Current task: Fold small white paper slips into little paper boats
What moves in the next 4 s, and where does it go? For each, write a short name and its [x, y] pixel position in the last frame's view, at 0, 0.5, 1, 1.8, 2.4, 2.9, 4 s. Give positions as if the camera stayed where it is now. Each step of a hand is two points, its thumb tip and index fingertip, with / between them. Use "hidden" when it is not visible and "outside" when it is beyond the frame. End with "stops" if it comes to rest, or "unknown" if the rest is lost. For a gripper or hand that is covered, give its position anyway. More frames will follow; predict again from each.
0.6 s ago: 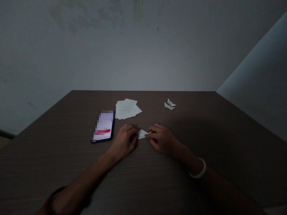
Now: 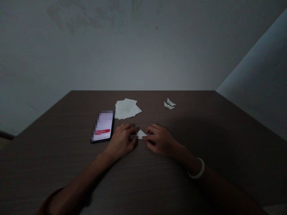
left hand: [137, 136]/[137, 135] [130, 137]/[138, 135] [133, 136]/[136, 136] [135, 138]/[137, 139] [136, 138]/[139, 136] stops
right hand: [147, 141]/[143, 141] [148, 141]/[144, 140] [148, 141]/[145, 140] [147, 136]/[145, 133] [149, 135]/[147, 137] [151, 135]/[147, 136] [146, 140]/[144, 141]

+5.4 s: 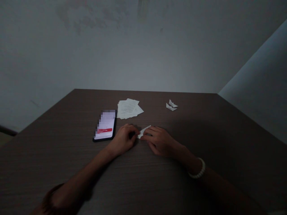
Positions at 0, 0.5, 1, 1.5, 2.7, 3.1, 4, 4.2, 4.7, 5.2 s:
left hand: [135, 135]/[139, 136] [133, 134]/[140, 135] [136, 134]/[140, 135] [136, 135]/[140, 136] [142, 144]/[143, 140] [139, 142]/[141, 142] [142, 146]/[144, 144] [142, 146]/[145, 144] [142, 147]/[148, 142] [142, 148]/[148, 141]
right hand: [149, 142]/[141, 140] [150, 144]/[139, 139] [149, 144]/[139, 139] [149, 144]/[143, 141] [150, 133]/[148, 130] [154, 136]/[149, 136] [150, 137]/[148, 137] [150, 136]/[148, 137] [149, 136]/[149, 137] [152, 135]/[151, 134]

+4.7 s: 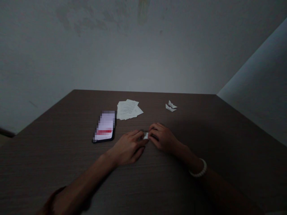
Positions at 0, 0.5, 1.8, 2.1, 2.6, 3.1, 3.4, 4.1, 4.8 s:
left hand: [143, 148]/[149, 143] [143, 148]/[149, 142] [144, 148]/[149, 141] [144, 148]/[149, 142] [144, 148]/[149, 142] [144, 149]/[149, 142] [137, 141]/[145, 137] [138, 136]/[141, 137] [141, 136]/[141, 138]
right hand: [150, 137]/[149, 138] [153, 135]/[152, 135] [151, 136]/[148, 130] [152, 135]/[149, 130] [151, 135]/[149, 130] [152, 133]/[149, 128] [150, 135]/[150, 135] [149, 135]/[149, 135] [146, 136]/[147, 136]

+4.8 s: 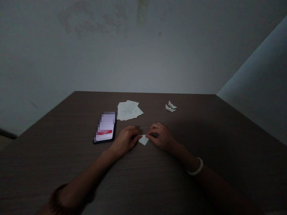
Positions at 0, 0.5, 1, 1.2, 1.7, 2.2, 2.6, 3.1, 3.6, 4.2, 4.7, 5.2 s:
partly folded white paper slip: [144, 140] [144, 140] [144, 141] [144, 140] [143, 141] [143, 140] [143, 140] [144, 140] [144, 140] [143, 141] [144, 134] [143, 134]
left hand: [141, 136]/[141, 138] [137, 139]/[142, 141] [140, 142]/[141, 143] [139, 142]/[142, 142] [136, 140]/[140, 140] [136, 140]/[140, 140] [136, 138]/[139, 138] [139, 141]/[136, 144] [141, 139]/[140, 138] [140, 140]/[138, 139] [138, 136]/[141, 137] [139, 141]/[144, 140]
right hand: [146, 136]/[147, 136] [147, 137]/[146, 137] [148, 139]/[148, 138] [148, 139]/[148, 137] [148, 138]/[147, 137] [148, 138]/[148, 137] [148, 138]/[148, 138] [148, 138]/[148, 138] [148, 138]/[148, 136] [147, 139]/[150, 137] [150, 134]/[148, 136] [152, 139]/[146, 139]

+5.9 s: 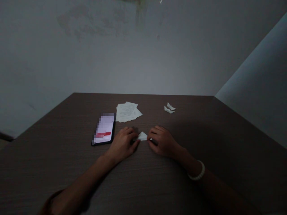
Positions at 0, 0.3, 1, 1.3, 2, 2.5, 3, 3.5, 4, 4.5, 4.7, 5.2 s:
left hand: [139, 140]/[138, 139] [138, 139]/[135, 139] [138, 140]/[138, 140] [139, 140]/[139, 141] [139, 142]/[140, 143] [138, 140]/[139, 140] [137, 141]/[140, 140] [137, 141]/[140, 145] [138, 143]/[140, 146] [137, 142]/[138, 144] [137, 143]/[140, 144] [137, 144]/[136, 148]
right hand: [149, 141]/[148, 141] [148, 142]/[148, 142] [146, 141]/[147, 136] [147, 141]/[148, 137] [147, 141]/[146, 138] [148, 142]/[144, 143] [149, 142]/[143, 142] [149, 142]/[142, 142] [150, 143]/[141, 141] [149, 143]/[142, 141] [150, 143]/[141, 140] [143, 138]/[143, 139]

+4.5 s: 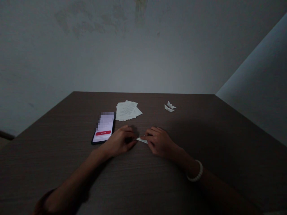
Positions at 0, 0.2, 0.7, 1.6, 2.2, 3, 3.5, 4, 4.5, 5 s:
left hand: [136, 141]/[137, 142] [136, 142]/[139, 143] [136, 143]/[135, 147] [136, 142]/[131, 147] [136, 142]/[138, 142] [138, 143]/[137, 144] [139, 145]/[140, 138] [142, 151]/[141, 146] [141, 149]/[139, 149] [140, 145]/[139, 149]
right hand: [149, 141]/[141, 140] [149, 141]/[141, 139] [142, 137]/[143, 138] [141, 135]/[143, 137] [141, 134]/[143, 134] [142, 134]/[144, 135] [142, 136]/[141, 136] [145, 136]/[144, 135] [146, 139]/[144, 138] [146, 140]/[143, 141]

